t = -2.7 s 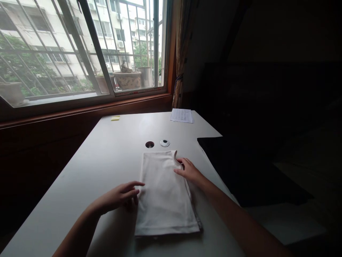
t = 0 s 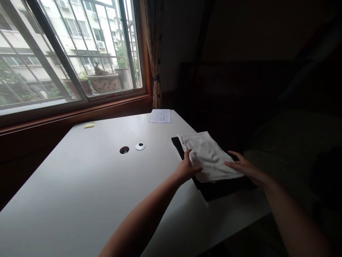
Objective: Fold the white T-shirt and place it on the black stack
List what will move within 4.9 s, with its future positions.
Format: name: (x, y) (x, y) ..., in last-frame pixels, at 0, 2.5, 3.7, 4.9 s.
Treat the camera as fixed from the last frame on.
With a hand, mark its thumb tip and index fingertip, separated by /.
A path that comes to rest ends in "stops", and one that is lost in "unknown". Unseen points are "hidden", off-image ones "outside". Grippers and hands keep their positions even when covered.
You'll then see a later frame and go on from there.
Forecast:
right hand: (225, 160)/(229, 152) (205, 138)/(202, 135) (197, 139)/(198, 136) (202, 169)/(200, 156)

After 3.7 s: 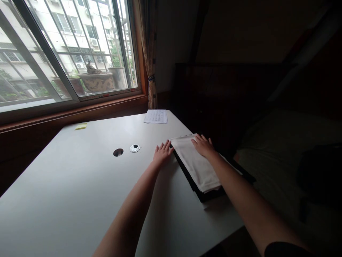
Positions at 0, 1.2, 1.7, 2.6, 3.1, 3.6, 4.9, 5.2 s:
left hand: (173, 149)/(171, 142) (126, 182)/(129, 169) stops
right hand: (192, 140)/(193, 137) (197, 170)/(195, 158) (197, 165)/(194, 153) (188, 182)/(184, 165) (209, 168)/(209, 158) (192, 160)/(189, 150) (160, 160)/(158, 153) (162, 172)/(160, 160)

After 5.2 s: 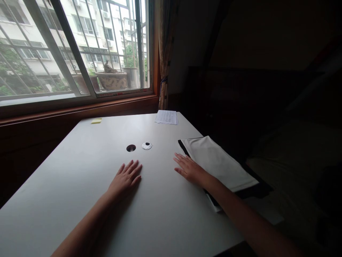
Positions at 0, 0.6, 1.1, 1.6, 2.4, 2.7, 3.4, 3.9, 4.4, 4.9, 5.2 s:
left hand: (140, 177)/(142, 165) (140, 177)/(142, 165) (140, 177)/(142, 166) (131, 210)/(134, 190) unknown
right hand: (175, 170)/(172, 159) (171, 188)/(167, 172) (171, 190)/(167, 173) (170, 192)/(166, 176) (170, 196)/(165, 179) (170, 198)/(165, 180) (150, 204)/(144, 179) (148, 204)/(143, 179) unknown

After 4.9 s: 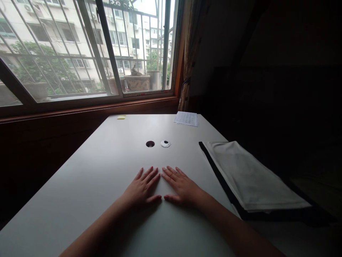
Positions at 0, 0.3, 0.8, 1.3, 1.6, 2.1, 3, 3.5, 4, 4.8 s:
white T-shirt: (251, 177) (251, 177) (251, 177) (251, 177) (251, 177) (251, 177) (251, 177) (251, 177) (253, 176) (227, 185)

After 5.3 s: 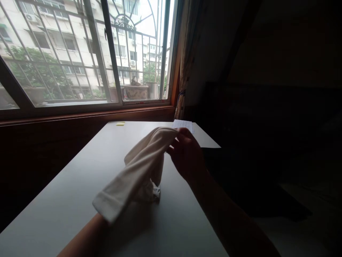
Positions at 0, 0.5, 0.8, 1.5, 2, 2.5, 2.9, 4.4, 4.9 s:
white T-shirt: (142, 168) (157, 181) (154, 180) (139, 176) (148, 177) (154, 176) (157, 172) (139, 165) (152, 176)
right hand: (179, 135)/(174, 135) (187, 154)/(188, 156) (184, 157)/(183, 158) (177, 162)/(172, 161) (197, 154)/(192, 149) (189, 156)/(186, 152) (185, 159)/(182, 153) (193, 157)/(191, 155) (191, 155)/(189, 154)

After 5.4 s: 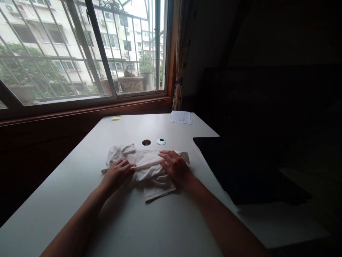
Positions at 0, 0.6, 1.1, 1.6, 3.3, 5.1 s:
white T-shirt: (146, 170) (147, 172) (156, 175) (164, 162) hidden (61, 170)
left hand: (132, 170)/(136, 167) (124, 163)/(129, 158) (149, 189)/(150, 169) (129, 164)/(127, 167) unknown
right hand: (163, 162)/(158, 155) (164, 157)/(160, 156) (174, 151)/(168, 155) (197, 139)/(192, 148) (160, 163)/(155, 161) (163, 164)/(156, 164)

